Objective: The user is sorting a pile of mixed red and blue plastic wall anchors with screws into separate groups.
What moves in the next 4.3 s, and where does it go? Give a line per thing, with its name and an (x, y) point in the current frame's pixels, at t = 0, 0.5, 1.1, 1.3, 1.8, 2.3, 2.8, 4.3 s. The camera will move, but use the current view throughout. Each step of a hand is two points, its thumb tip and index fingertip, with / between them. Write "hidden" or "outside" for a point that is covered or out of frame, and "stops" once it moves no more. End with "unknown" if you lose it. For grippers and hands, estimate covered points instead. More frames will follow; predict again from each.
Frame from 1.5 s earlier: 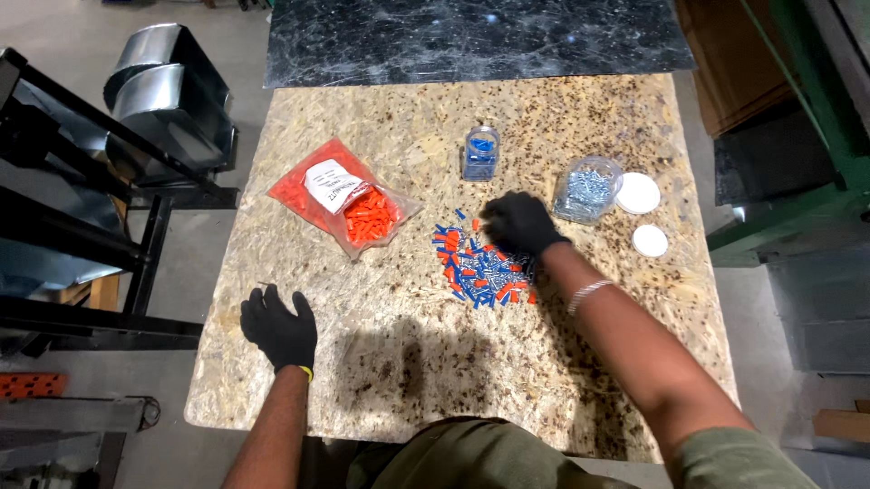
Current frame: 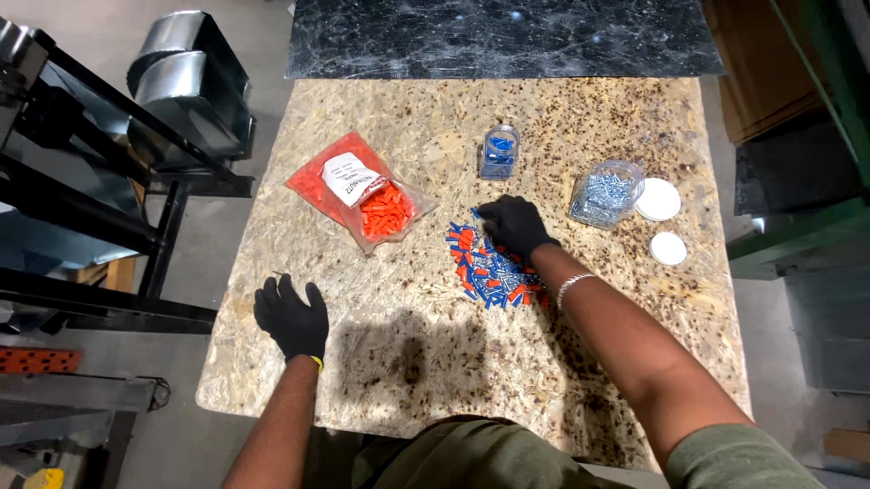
blue plastic wall anchor: (454, 227) (454, 227) (454, 227) (454, 227) (467, 223) (512, 159) hidden hidden
right hand: (484, 222)/(477, 212) (486, 203)/(483, 200) (517, 122)/(509, 121) (460, 198)/(462, 206) (470, 221)/(474, 223) (513, 158)/(509, 164) (522, 195)/(521, 197) (519, 123)/(517, 132)

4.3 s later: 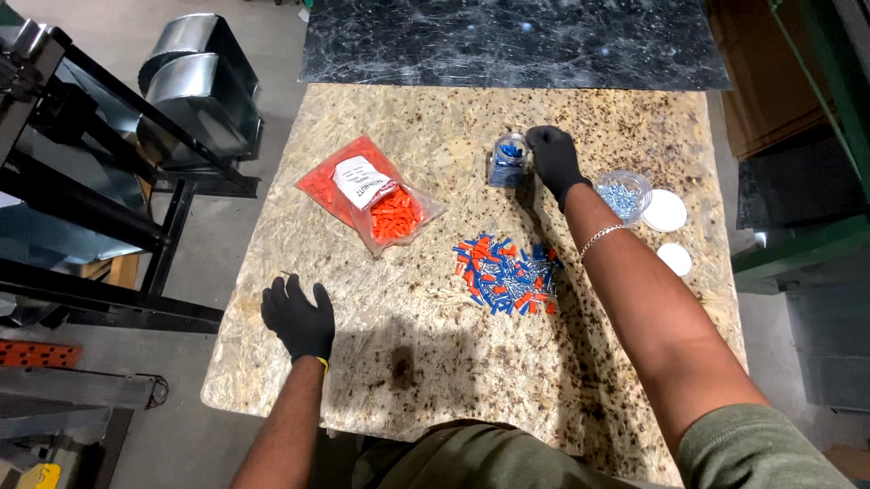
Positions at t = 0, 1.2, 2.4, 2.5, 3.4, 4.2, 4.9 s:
right hand: (529, 133)/(527, 142) (496, 251)/(494, 245) (480, 178)/(483, 169) (473, 207)/(478, 208) (645, 176)/(645, 178) (555, 258)/(562, 258) (532, 145)/(534, 160)

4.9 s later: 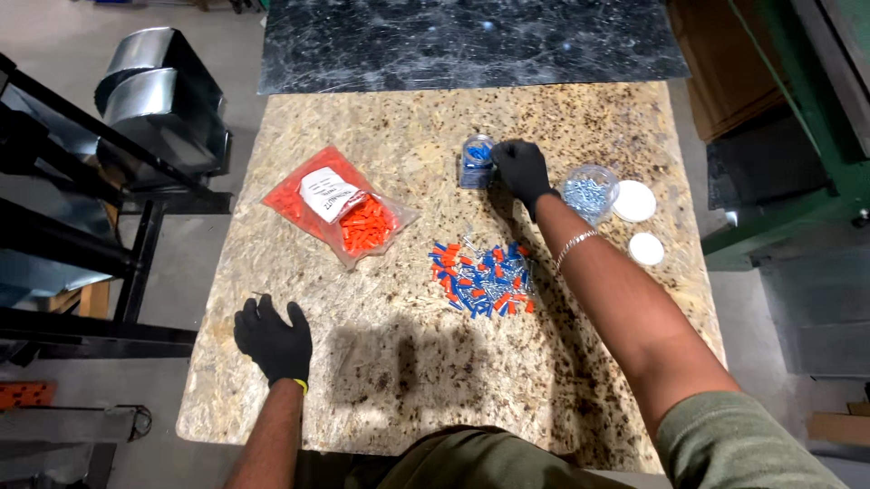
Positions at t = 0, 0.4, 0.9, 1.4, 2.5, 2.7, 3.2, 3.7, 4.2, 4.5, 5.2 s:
red plastic wall anchor: (522, 250) (522, 250) (506, 232) hidden hidden hidden hidden hidden hidden hidden hidden
red plastic wall anchor: hidden (497, 255) (497, 255) hidden (484, 238) (484, 225) hidden hidden hidden hidden hidden
right hand: (499, 148)/(502, 163) (510, 226)/(513, 229) (503, 234)/(505, 229) (400, 219)/(402, 215) (486, 243)/(482, 235) (486, 226)/(479, 226) (435, 203)/(435, 200) (490, 265)/(493, 256) (487, 222)/(492, 227) (405, 207)/(409, 197) (442, 269)/(443, 262)

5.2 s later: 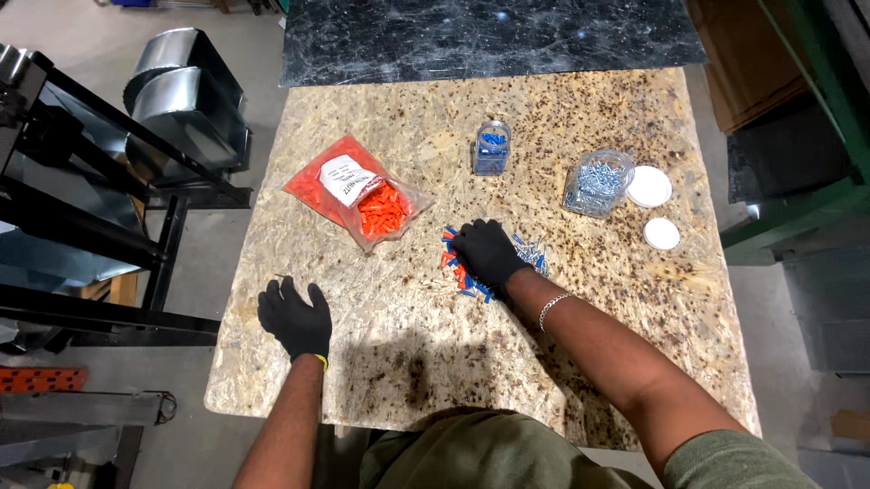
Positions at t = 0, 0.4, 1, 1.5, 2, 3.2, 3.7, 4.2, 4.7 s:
right hand: (457, 253)/(457, 247) (460, 216)/(466, 221) (491, 218)/(493, 220) (517, 259)/(516, 252) (546, 211)/(547, 213) (543, 212)/(541, 216) (566, 199)/(564, 194) (515, 252)/(517, 247) (590, 175)/(596, 177)

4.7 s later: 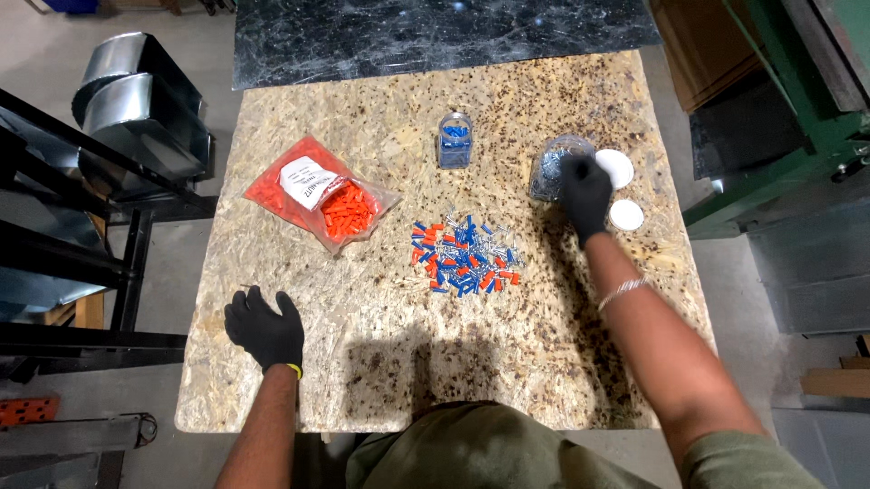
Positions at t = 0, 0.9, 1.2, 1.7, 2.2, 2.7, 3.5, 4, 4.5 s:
right hand: (551, 165)/(558, 166) (481, 237)/(481, 234) (545, 171)/(548, 171) (471, 250)/(473, 240) (473, 251)/(482, 248) (486, 243)/(479, 244) (548, 167)/(546, 157) (496, 241)/(497, 237) (494, 245)/(494, 240)

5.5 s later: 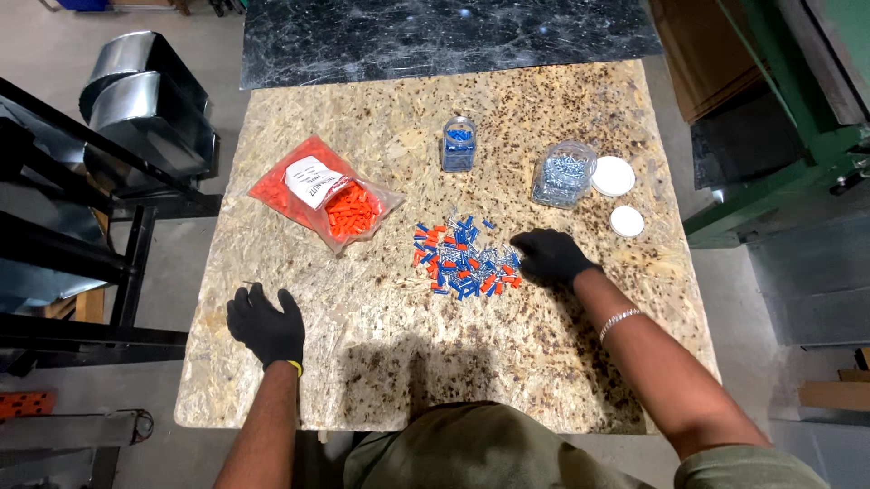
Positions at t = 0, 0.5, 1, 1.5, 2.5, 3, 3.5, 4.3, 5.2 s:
right hand: (522, 263)/(518, 247) (507, 260)/(510, 257) (507, 238)/(508, 239) (551, 161)/(546, 151) (494, 200)/(492, 199) (526, 172)/(522, 162) (451, 228)/(454, 223) (575, 158)/(575, 153) (452, 243)/(456, 238)

